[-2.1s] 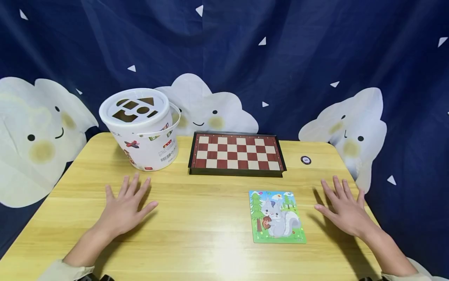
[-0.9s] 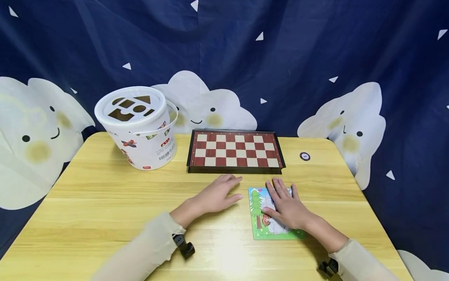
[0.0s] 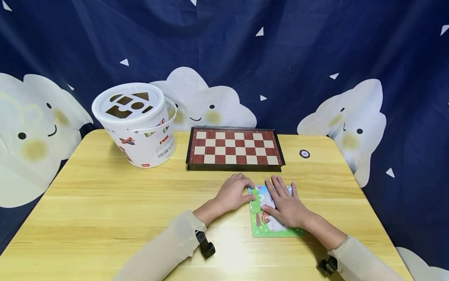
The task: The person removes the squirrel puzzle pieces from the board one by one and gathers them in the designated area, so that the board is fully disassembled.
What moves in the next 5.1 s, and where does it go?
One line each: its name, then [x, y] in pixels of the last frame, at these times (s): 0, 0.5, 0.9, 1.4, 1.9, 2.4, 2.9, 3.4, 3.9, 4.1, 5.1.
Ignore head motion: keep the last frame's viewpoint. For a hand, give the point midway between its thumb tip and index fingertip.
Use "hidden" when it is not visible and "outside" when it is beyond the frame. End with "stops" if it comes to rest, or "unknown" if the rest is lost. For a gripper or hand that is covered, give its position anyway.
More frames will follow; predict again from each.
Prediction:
green treetop corner puzzle piece: [258, 196] [258, 195] [257, 193] [257, 191] [244, 188] [206, 185] [159, 187] [145, 189] stops
left hand: [254, 194] [254, 193] [256, 191] [255, 187] [239, 182] [201, 179] [152, 181] [139, 183] [139, 183] [140, 184] [234, 183]

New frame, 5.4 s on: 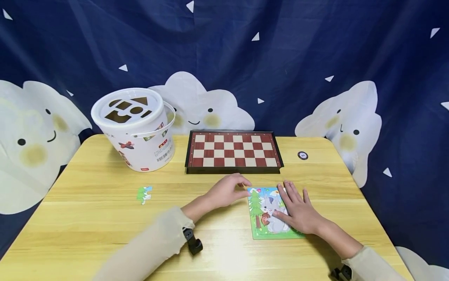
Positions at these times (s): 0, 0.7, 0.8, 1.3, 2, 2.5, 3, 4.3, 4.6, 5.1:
blue sky and squirrel ear puzzle piece: [272, 196] [272, 196] [272, 196] [272, 196] [272, 195] [272, 193] [262, 192] [174, 188] [169, 190] [170, 191]
left hand: [250, 191] [261, 197] [261, 197] [262, 197] [264, 196] [263, 193] [253, 191] [163, 188] [157, 191] [160, 188]

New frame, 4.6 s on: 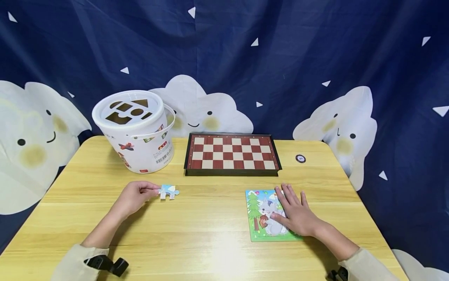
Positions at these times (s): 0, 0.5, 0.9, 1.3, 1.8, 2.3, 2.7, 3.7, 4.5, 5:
blue and green small trees corner puzzle piece: hidden hidden hidden [283, 200] [283, 200] [283, 200] [283, 200] [283, 199] [275, 194] [252, 191]
left hand: [156, 192] [159, 190] [196, 187] [234, 193] [266, 198] [274, 202] [276, 205] [278, 205] [269, 196] [246, 195]
right hand: [273, 201] [273, 201] [274, 201] [280, 202] [284, 204] [283, 204] unknown

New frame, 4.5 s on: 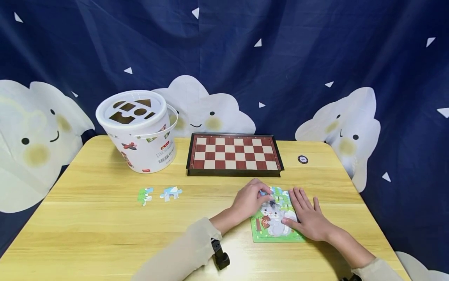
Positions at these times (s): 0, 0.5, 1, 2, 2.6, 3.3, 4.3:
blue and green small trees corner puzzle piece: [277, 194] [254, 192] [227, 187] [198, 189] stops
left hand: [271, 197] [248, 195] [221, 192] [192, 194] [189, 193] [233, 199] [260, 214]
right hand: [286, 205] [286, 205] [286, 205] [286, 205] [285, 205] [281, 206] [266, 215]

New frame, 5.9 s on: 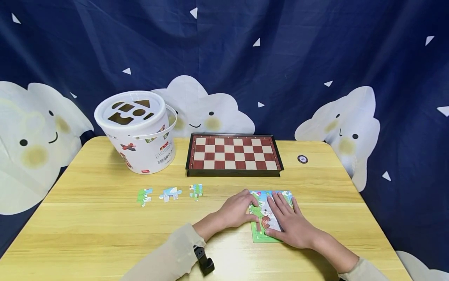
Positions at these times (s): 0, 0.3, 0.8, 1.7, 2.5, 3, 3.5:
green tree and squirrel face puzzle piece: [261, 214] [261, 214] [261, 213] [262, 213] [263, 211] [262, 204] [254, 203]

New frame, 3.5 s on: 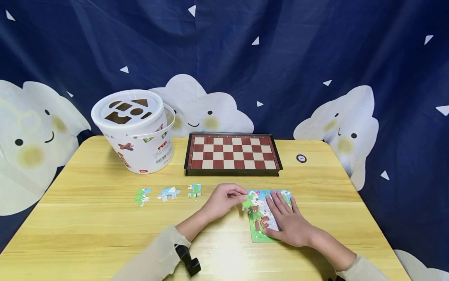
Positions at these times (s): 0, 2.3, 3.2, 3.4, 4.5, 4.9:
green tree and squirrel face puzzle piece: [253, 203] [133, 221] stops
left hand: [246, 198] [127, 215] [145, 205] [160, 200] [254, 199] [265, 205]

